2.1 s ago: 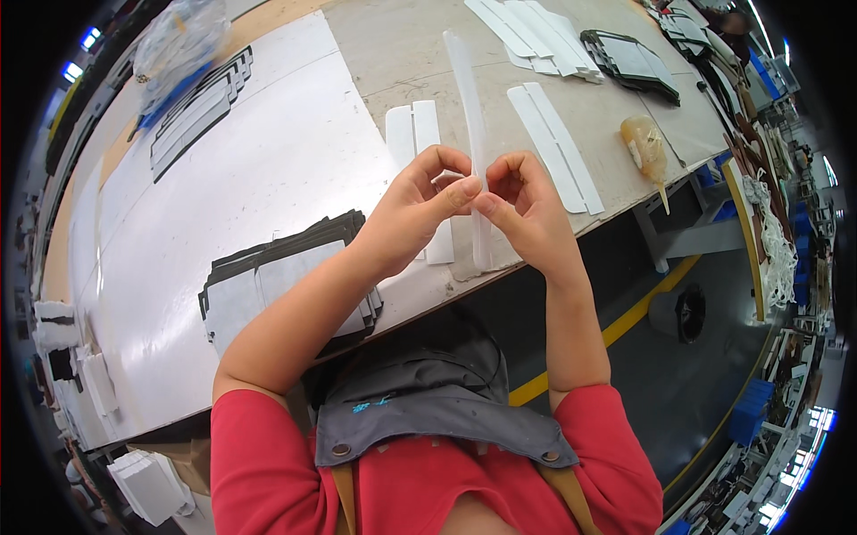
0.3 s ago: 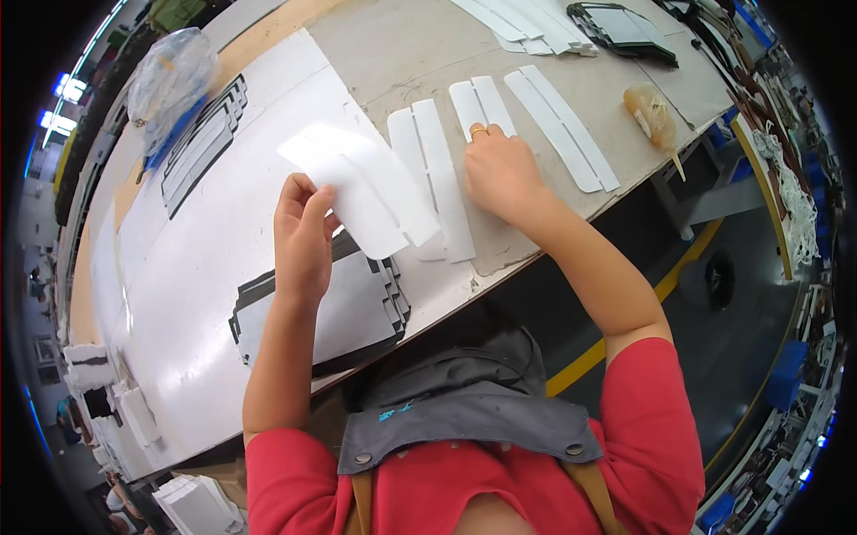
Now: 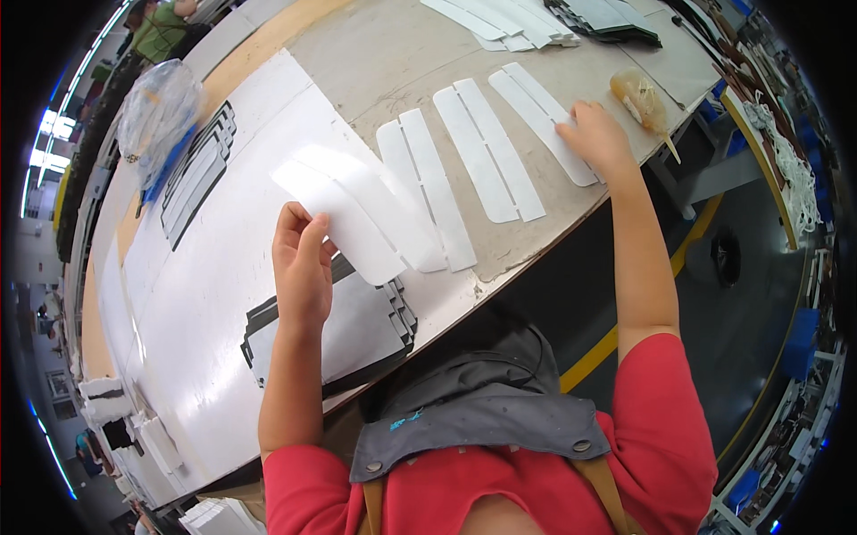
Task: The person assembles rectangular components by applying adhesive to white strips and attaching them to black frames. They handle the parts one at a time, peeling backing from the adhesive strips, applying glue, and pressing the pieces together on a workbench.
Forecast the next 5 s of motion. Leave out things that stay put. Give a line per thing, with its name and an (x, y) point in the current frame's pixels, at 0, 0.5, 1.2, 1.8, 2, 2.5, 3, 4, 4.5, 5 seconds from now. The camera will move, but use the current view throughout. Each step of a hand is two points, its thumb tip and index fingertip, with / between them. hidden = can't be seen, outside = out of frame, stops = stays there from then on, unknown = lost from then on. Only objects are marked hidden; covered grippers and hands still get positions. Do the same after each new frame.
white slotted strip: (544, 115) (535, 124) (539, 141) stops
white slotted strip: (359, 210) (383, 227) (439, 146) (431, 148) (433, 149) (481, 120) (619, 37) (533, 102) stops
white slotted strip: (359, 210) (381, 227) (428, 144) (421, 145) (423, 145) (401, 127) (289, 87) (377, 69) (362, 103) (362, 103)
glue squeeze bottle: (641, 103) (641, 103) (641, 103) (641, 103) (641, 103) (641, 103) (641, 103) (638, 103) (521, 38) (408, 55)
left hand: (319, 216)/(320, 216) (354, 213)/(362, 207) (434, 192)/(437, 184) (450, 208)/(444, 196) (450, 213)/(446, 198) (386, 196)/(384, 197) (253, 83)/(251, 72) (368, 115)/(366, 103) (385, 178)/(387, 161) (389, 179)/(388, 159)
right hand: (550, 126)/(566, 121) (549, 134)/(558, 126) (449, 227)/(464, 194) (448, 237)/(465, 200) (450, 235)/(465, 200) (523, 152)/(517, 153) (633, 93)/(630, 87) (630, 96)/(649, 101) (579, 23)/(537, 31) (440, 39)/(446, 49)

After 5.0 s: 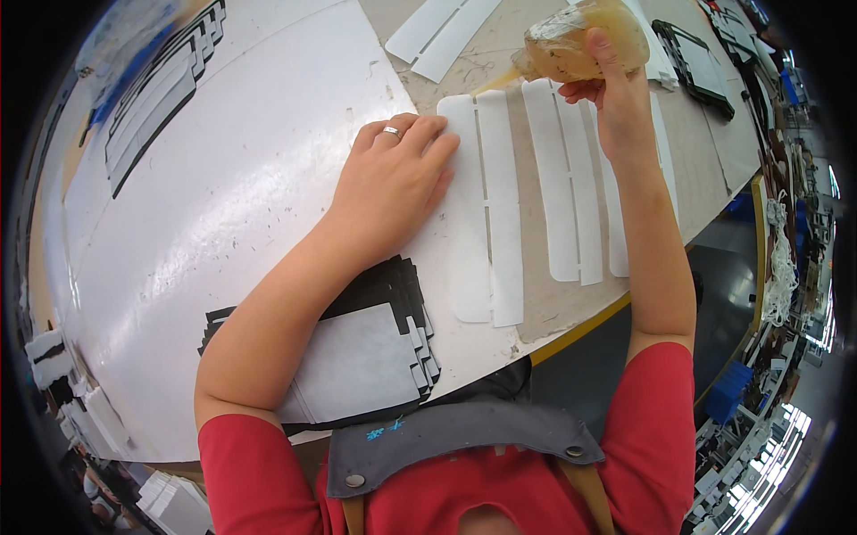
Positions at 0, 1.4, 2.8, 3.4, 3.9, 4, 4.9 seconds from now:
glue squeeze bottle: (583, 43) (642, 242) (602, 342) (667, 162) (661, 145) (666, 168) (736, 260)
right hand: (599, 34)/(575, 36) (694, 164)/(630, 134) (576, 365)/(609, 229) (610, 64)/(622, 41) (621, 62)/(613, 53) (628, 81)/(615, 71) (722, 173)/(676, 129)

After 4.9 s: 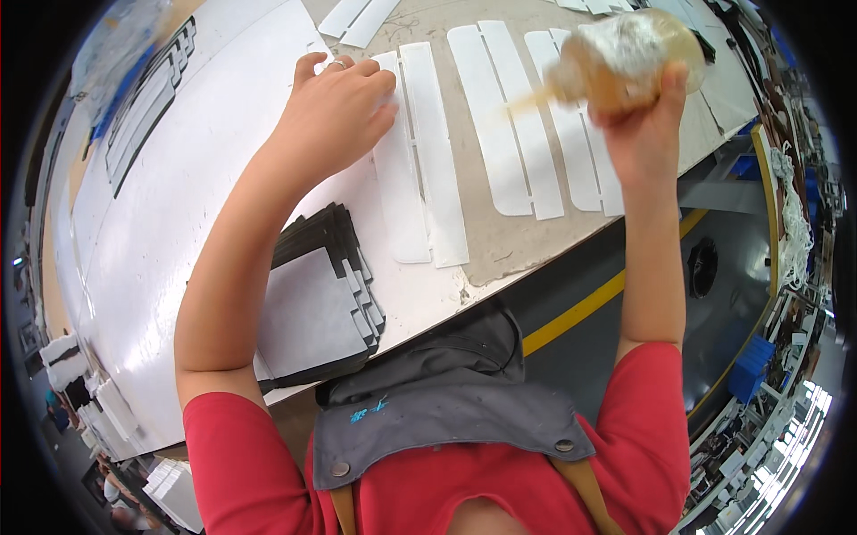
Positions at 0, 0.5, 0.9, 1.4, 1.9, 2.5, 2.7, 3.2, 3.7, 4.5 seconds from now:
glue squeeze bottle: (624, 63) outside (574, 8) (615, 126) outside (612, 67) (639, 144) (678, 201) (574, 2) (631, 69)
left hand: (379, 105)/(375, 97) (467, 136)/(471, 114) (463, 137)/(469, 117) (469, 144)/(466, 115) (477, 153)/(468, 120) (474, 154)/(469, 117) (471, 149)/(466, 113) (472, 150)/(470, 115) (475, 156)/(474, 126) (472, 151)/(482, 118)
right hand: (677, 73)/(620, 44) outside outside/(575, 1) (636, 122)/(616, 101) outside (624, 68)/(613, 51) (640, 171)/(651, 100) (677, 260)/(710, 150) outside (648, 66)/(637, 57)

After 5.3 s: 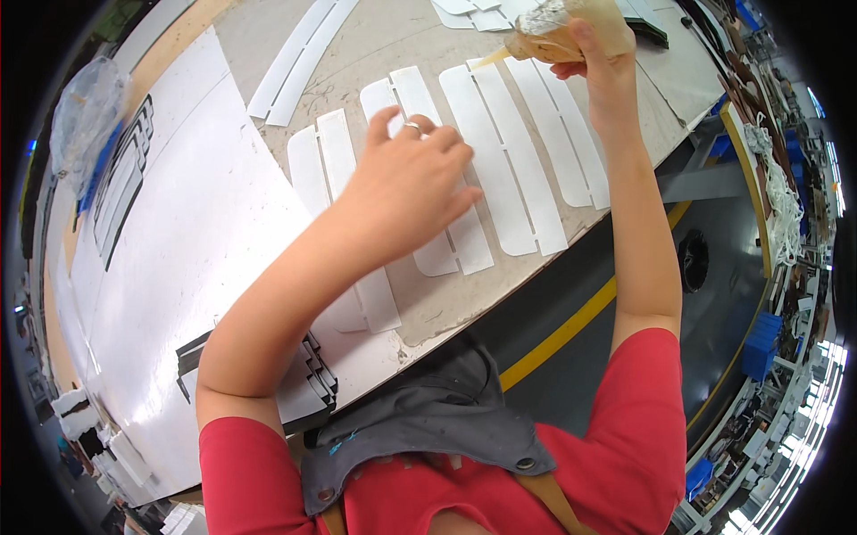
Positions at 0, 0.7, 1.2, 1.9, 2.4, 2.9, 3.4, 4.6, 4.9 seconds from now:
glue squeeze bottle: (565, 29) (593, 85) (645, 152) (567, 38) (630, 165) (671, 244) (564, 38) (656, 184) (650, 71)
left hand: (463, 188)/(453, 155) (470, 191)/(466, 163) (468, 188)/(469, 161) (464, 190)/(468, 166) (462, 186)/(466, 161) (464, 184)/(466, 161) (466, 189)/(465, 170) (465, 183)/(472, 162) (487, 147)/(470, 140)
right hand: (576, 23)/(567, 17) (606, 81)/(596, 68) (671, 164)/(644, 121) (568, 25)/(583, 14) (638, 178)/(646, 126) (665, 292)/(707, 193) (552, 32)/(585, 9) (681, 183)/(667, 151) (668, 70)/(658, 57)

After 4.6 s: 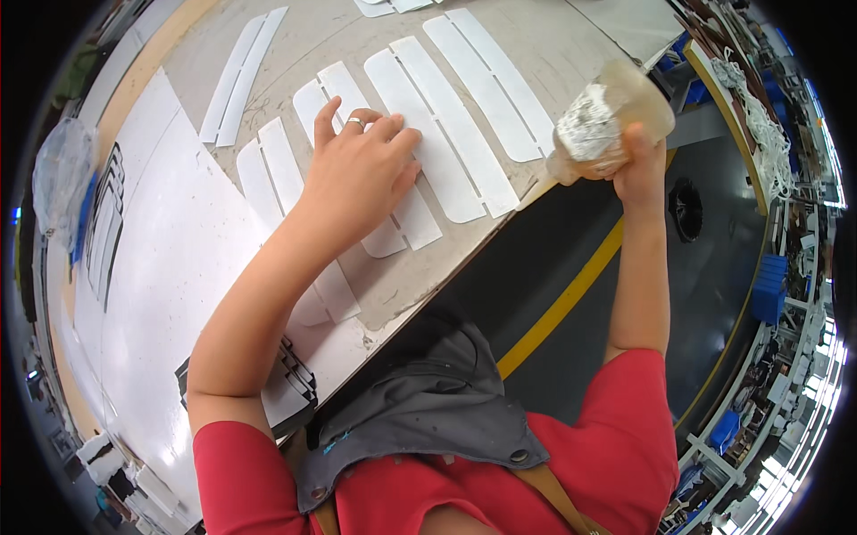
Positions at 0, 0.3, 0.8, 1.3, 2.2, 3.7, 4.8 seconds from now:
glue squeeze bottle: (609, 123) (580, 11) outside (578, 28) outside (662, 150) outside
left hand: (405, 162)/(409, 139) (420, 121)/(404, 119) (461, 110)/(458, 87) (458, 107)/(456, 87) (456, 101)/(457, 89) (457, 96)/(456, 87) (456, 101)/(462, 92)
right hand: (635, 115)/(616, 87) (596, 2)/outside outside (584, 21)/(587, 11) outside (650, 172)/(699, 125) outside

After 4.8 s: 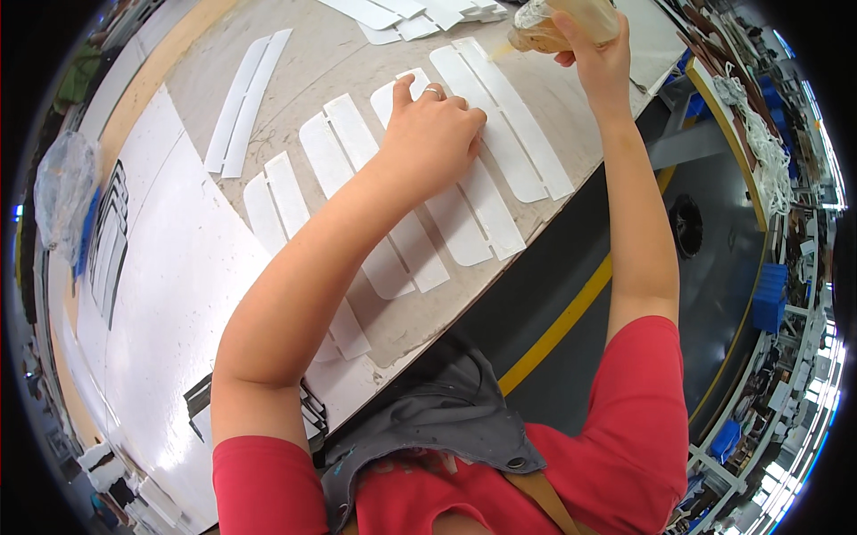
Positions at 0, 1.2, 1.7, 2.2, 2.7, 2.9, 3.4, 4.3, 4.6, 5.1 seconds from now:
white slotted strip: (280, 214) (280, 214) (311, 249) (195, 323) (225, 404) (256, 408) stops
glue squeeze bottle: (562, 23) (624, 87) (572, 90) (579, 94) stops
left hand: (461, 136)/(468, 126) (368, 172)/(360, 154) (322, 348)/(318, 340) (177, 404)/(170, 389) (208, 451)/(194, 451) (237, 454)/(223, 447) (236, 452)/(220, 431) (226, 448)/(216, 426) (226, 447)/(217, 427) (260, 430)/(248, 412)
right hand: (558, 19)/(580, 2) (636, 72)/(634, 63) (575, 86)/(583, 65) (297, 252)/(314, 196) (286, 388)/(262, 346) (317, 396)/(293, 372) (322, 392)/(298, 372) (314, 397)/(282, 376) (311, 392)/(281, 373) (246, 396)/(236, 389)

